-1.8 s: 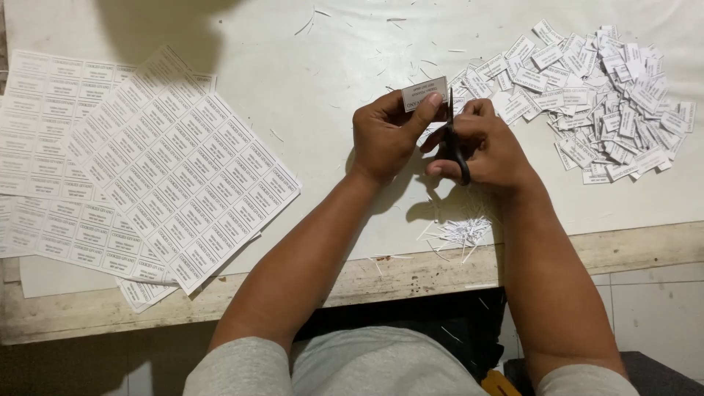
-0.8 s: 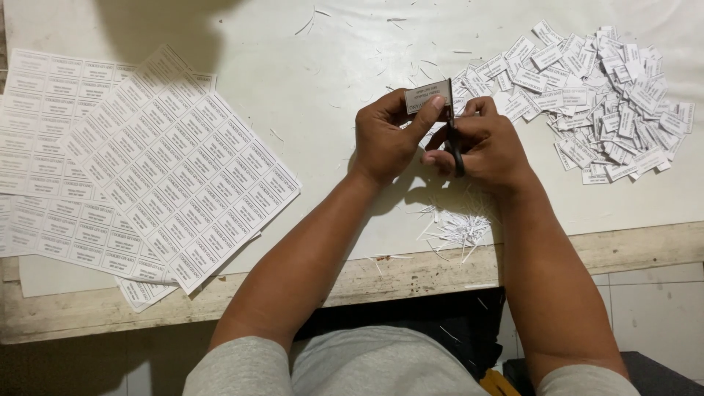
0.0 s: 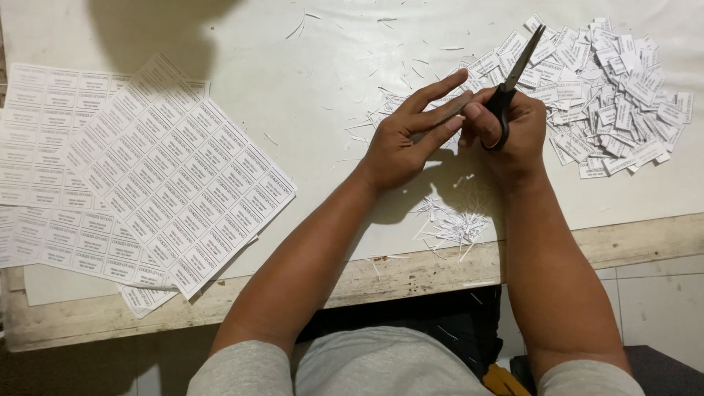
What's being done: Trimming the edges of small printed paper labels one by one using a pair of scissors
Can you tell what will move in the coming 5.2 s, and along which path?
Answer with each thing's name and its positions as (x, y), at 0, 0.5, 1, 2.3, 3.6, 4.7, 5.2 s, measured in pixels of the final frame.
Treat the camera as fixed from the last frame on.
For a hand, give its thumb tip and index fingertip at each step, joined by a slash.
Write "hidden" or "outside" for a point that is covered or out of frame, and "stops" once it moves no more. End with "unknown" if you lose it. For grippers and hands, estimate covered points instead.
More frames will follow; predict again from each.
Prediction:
black-handled scissors: (506, 90) (528, 91) (450, 125) (450, 125) (457, 118) (447, 127) (449, 125)
small printed paper label: (451, 109) (467, 113) (433, 81) (437, 87) (436, 85) (428, 80) (431, 82)
left hand: (456, 124)/(469, 96) (459, 130)/(452, 133) (435, 101)/(433, 106) stops
right hand: (468, 107)/(469, 108) (481, 100)/(484, 109) (424, 166)/(436, 150) (425, 167)/(440, 154) (428, 155)/(442, 148) (422, 170)/(438, 157) (421, 168)/(439, 158)

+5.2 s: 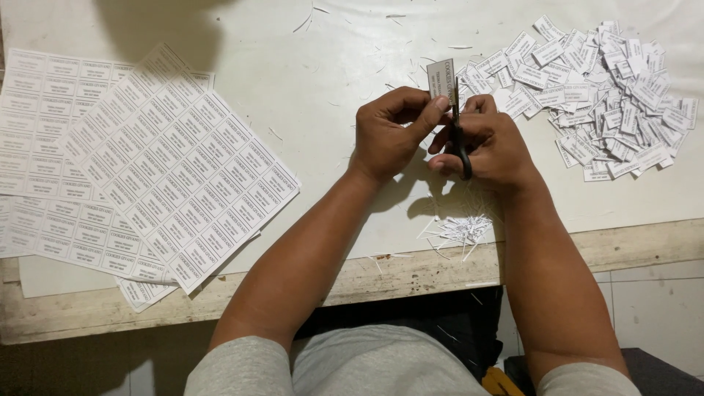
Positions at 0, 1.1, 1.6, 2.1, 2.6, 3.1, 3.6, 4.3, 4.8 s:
black-handled scissors: (456, 124) (463, 120) (464, 117) (484, 103) (513, 93) (514, 93) (496, 101) (455, 125) (454, 123)
small printed paper label: (441, 80) (451, 89) (453, 92) (450, 86) (463, 92) (462, 96) (436, 99) (431, 93) (429, 91)
left hand: (442, 101)/(439, 108) (447, 107)/(443, 115) (450, 110)/(444, 118) (449, 104)/(446, 112) (453, 113)/(462, 109) (459, 112)/(457, 104) (445, 104)/(444, 105) (438, 102)/(436, 105) (441, 97)/(440, 99)
right hand: (427, 167)/(445, 157) (430, 162)/(450, 154) (435, 159)/(454, 153) (440, 133)/(452, 131) (466, 107)/(471, 110) (467, 108)/(473, 112) (454, 130)/(459, 122) (428, 171)/(445, 155) (428, 164)/(449, 155)

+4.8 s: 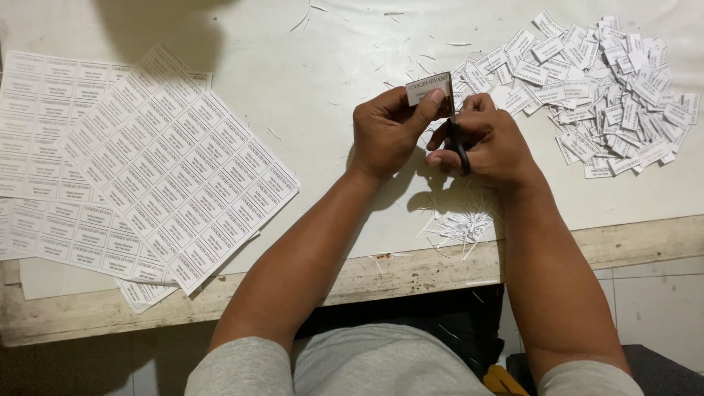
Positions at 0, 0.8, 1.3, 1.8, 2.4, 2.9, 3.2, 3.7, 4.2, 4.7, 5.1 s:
black-handled scissors: (453, 121) (513, 88) (586, 57) (600, 67) (602, 65) (582, 68) (581, 63) (496, 89) (525, 78) (486, 94) (442, 121)
small printed paper label: (428, 89) (455, 108) hidden hidden hidden hidden hidden hidden hidden hidden hidden
small printed paper label: hidden hidden hidden hidden hidden hidden (389, 104) (428, 94) (459, 89) (429, 98) (407, 82)
left hand: (440, 95)/(439, 97) (463, 113)/(458, 119) (668, 293)/(612, 291) outside outside (416, 100)/(430, 76) (399, 106)/(396, 104) (414, 100)/(416, 88) (397, 105)/(410, 61) (436, 105)/(428, 102) (420, 87)/(424, 90)
right hand: (427, 163)/(448, 153) (463, 106)/(470, 107) (556, 43)/(580, 38) (568, 53)/(581, 52) (568, 53)/(575, 57) (552, 60)/(558, 63) (547, 55)/(551, 59) (461, 106)/(466, 97) (477, 85)/(480, 90) (441, 110)/(451, 111) (413, 157)/(422, 138)

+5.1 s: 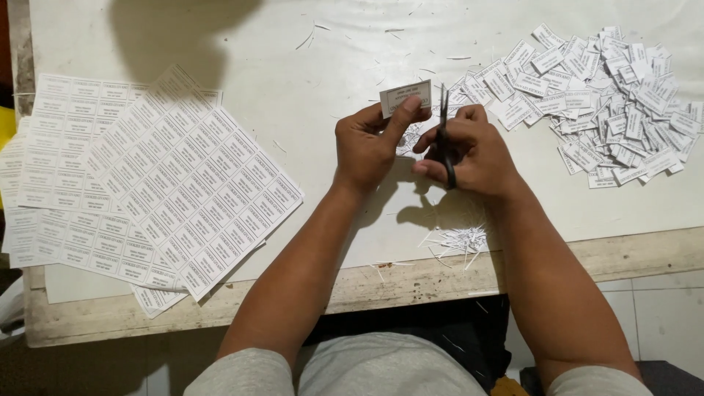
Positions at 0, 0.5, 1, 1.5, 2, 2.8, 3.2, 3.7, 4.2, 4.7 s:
black-handled scissors: (442, 134) (439, 138) (442, 135) (439, 139) (438, 135) (440, 138) (443, 135) (491, 111) (451, 131) (479, 115)
small printed paper label: (406, 99) (417, 105) (415, 104) (413, 103) (411, 103) (408, 103) (413, 105) (432, 120) (422, 110) (434, 111)
left hand: (418, 103)/(422, 106) (419, 114)/(423, 116) (426, 108)/(429, 108) (421, 108)/(425, 112) (420, 106)/(424, 110) (422, 109)/(428, 113) (428, 113)/(429, 114) (443, 132)/(435, 133) (426, 118)/(423, 121) (437, 122)/(432, 126)
right hand: (414, 170)/(423, 151) (415, 182)/(427, 163) (419, 173)/(439, 164) (412, 183)/(425, 161) (412, 175)/(429, 162) (414, 182)/(422, 160) (414, 174)/(428, 160) (447, 125)/(450, 128) (422, 152)/(431, 150) (434, 136)/(441, 138)

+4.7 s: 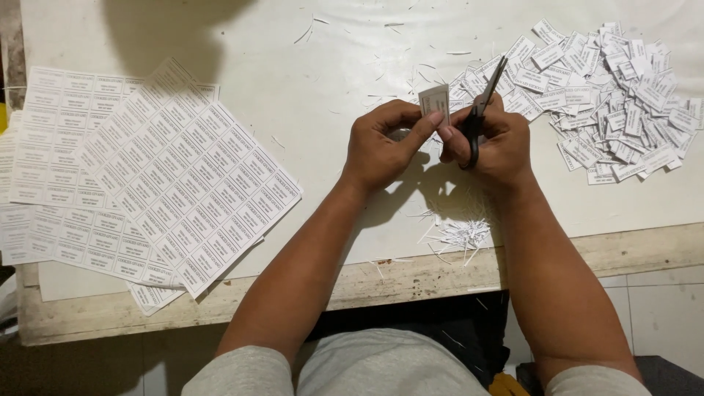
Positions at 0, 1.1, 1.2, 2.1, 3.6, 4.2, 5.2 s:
black-handled scissors: (480, 110) (441, 138) (441, 137) (444, 135) (496, 106) stops
small printed paper label: (435, 106) (421, 94) (420, 94) (426, 101) (423, 122) (437, 126) (435, 115)
left hand: (438, 117)/(433, 121) (426, 107)/(426, 109) (426, 105)/(425, 107) (430, 111)/(428, 119) (438, 134)/(430, 131) (437, 132)/(433, 130) (450, 127)/(441, 120)
right hand: (435, 131)/(441, 133) (419, 183)/(433, 167) (417, 182)/(436, 168) (421, 176)/(440, 165) (453, 125)/(454, 102) (446, 131)/(448, 131) (451, 126)/(456, 128)

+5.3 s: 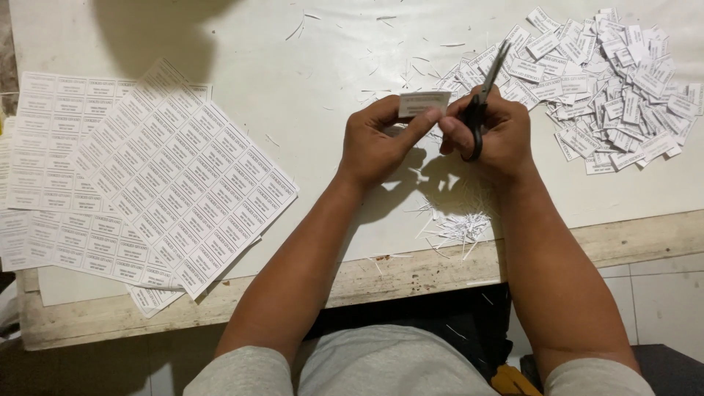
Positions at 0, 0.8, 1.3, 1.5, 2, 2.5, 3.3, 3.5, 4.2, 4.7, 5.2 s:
black-handled scissors: (481, 99) (441, 129) (438, 122) (439, 128) (438, 129) (437, 132) (439, 127) (436, 132) (436, 130) (437, 125) (440, 124)
small printed paper label: (424, 105) (415, 98) (414, 99) (407, 95) (412, 97) (407, 95) (411, 97) (405, 95) (407, 96) (411, 99) (415, 103)
left hand: (437, 114)/(429, 106) (433, 108)/(428, 104) (431, 109)/(424, 100) (427, 104)/(423, 100) (428, 109)/(424, 105) (427, 106)/(425, 104) (426, 105)/(422, 101) (424, 104)/(421, 102) (427, 106)/(423, 99) (426, 111)/(421, 104) (435, 115)/(429, 103)
right hand: (436, 127)/(443, 121) (410, 172)/(426, 156) (412, 159)/(433, 155) (415, 171)/(427, 155) (411, 177)/(429, 159) (411, 181)/(423, 158) (413, 169)/(435, 157) (411, 179)/(424, 159) (411, 175)/(426, 158) (410, 167)/(432, 157) (411, 166)/(431, 154)

